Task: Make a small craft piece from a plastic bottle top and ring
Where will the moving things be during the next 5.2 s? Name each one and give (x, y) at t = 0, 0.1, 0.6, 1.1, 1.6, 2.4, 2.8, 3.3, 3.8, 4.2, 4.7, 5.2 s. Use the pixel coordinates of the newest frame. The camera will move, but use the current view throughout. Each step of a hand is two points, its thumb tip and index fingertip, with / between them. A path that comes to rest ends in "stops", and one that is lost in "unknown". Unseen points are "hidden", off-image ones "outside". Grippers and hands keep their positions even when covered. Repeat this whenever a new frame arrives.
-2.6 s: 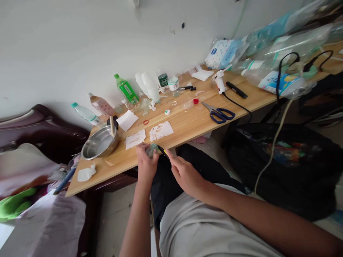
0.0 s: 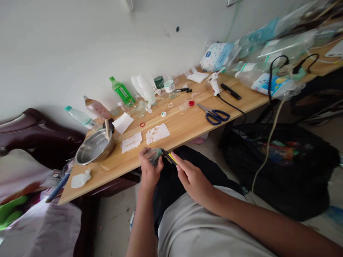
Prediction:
left hand: (160, 158)/(155, 152) (160, 158)/(155, 152) (160, 157)/(155, 152) (160, 157)/(155, 152) (160, 159)/(155, 154) (162, 161)/(155, 162) stops
right hand: (179, 168)/(170, 153) (178, 168)/(170, 153) (180, 168)/(170, 153) (181, 171)/(170, 155) (185, 169)/(174, 153) (184, 176)/(172, 162) (184, 177)/(172, 162) (183, 175)/(172, 161) (183, 175)/(172, 161) (183, 175)/(171, 160) (183, 174)/(171, 159) (181, 172)/(170, 157)

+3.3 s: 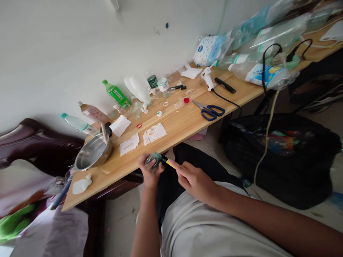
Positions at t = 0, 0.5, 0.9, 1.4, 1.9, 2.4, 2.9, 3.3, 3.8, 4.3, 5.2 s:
clear plastic bottle top with green cap: (154, 159) (154, 159) (154, 159) (154, 159) (154, 160) (154, 159) (154, 159) (153, 159) (154, 159) (153, 159) (131, 182)
yellow utility knife: (169, 163) (169, 163) (170, 162) (169, 162) (168, 159) (167, 159) (167, 160) (168, 161) (169, 162) (169, 162) (190, 153)
left hand: (161, 162)/(153, 163) (161, 162)/(154, 163) (161, 161)/(154, 163) (161, 161)/(154, 162) (161, 162)/(154, 162) (161, 162)/(154, 162) (161, 162)/(154, 162) (160, 161)/(154, 160) (159, 160)/(153, 159) (158, 159)/(152, 159) (127, 188)/(123, 180)
right hand: (181, 174)/(169, 161) (181, 174)/(169, 161) (181, 174)/(169, 160) (180, 173)/(168, 159) (178, 171)/(166, 157) (178, 172)/(166, 158) (179, 174)/(167, 158) (180, 176)/(168, 160) (180, 174)/(168, 161) (180, 174)/(169, 161) (189, 160)/(180, 145)

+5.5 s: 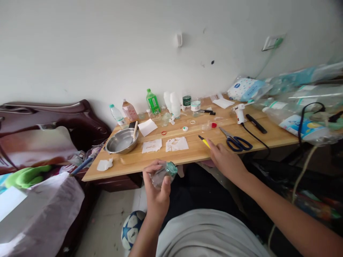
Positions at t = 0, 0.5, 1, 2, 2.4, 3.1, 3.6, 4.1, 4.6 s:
clear plastic bottle top with green cap: (165, 174) (169, 179) (180, 185) (200, 233) (199, 230) (199, 226) (196, 225) (198, 229) (197, 232)
left hand: (166, 175)/(160, 169) (175, 181)/(167, 173) (183, 183)/(180, 177) (201, 234)/(202, 226) (201, 232)/(202, 224) (201, 230)/(203, 223) (198, 227)/(202, 221) (201, 227)/(204, 223) (201, 227)/(205, 227)
right hand: (212, 153)/(208, 141) (200, 156)/(196, 149) (200, 185)/(188, 183) (215, 238)/(209, 238) (218, 242)/(206, 235) (218, 239)/(205, 230) (212, 232)/(202, 226) (213, 235)/(203, 231) unknown

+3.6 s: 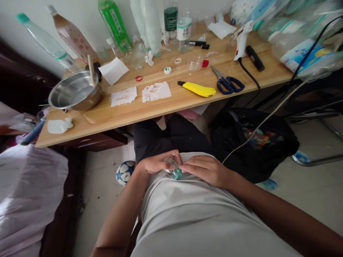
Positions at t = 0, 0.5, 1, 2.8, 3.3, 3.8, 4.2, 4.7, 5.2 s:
clear plastic bottle top with green cap: (174, 169) (175, 171) (174, 174) (171, 172) (170, 158) (164, 151) (163, 148) (163, 147) (155, 151)
left hand: (175, 170)/(179, 165) (177, 169)/(180, 166) (178, 170)/(181, 168) (171, 164)/(172, 164) (175, 160)/(172, 153) (168, 151)/(166, 146) (165, 149)/(165, 143) (170, 155)/(162, 141) (166, 156)/(149, 146)

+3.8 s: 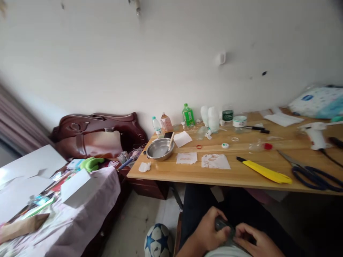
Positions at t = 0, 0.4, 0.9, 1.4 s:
clear plastic bottle top with green cap: (225, 228) (224, 222) (225, 220) (225, 217)
left hand: (232, 231)/(227, 221) (227, 225)/(226, 217) (235, 237)/(224, 212) (236, 231)/(220, 209)
right hand: (235, 236)/(237, 240) (233, 225)/(233, 232) (237, 223)/(233, 220) (243, 223)/(234, 216)

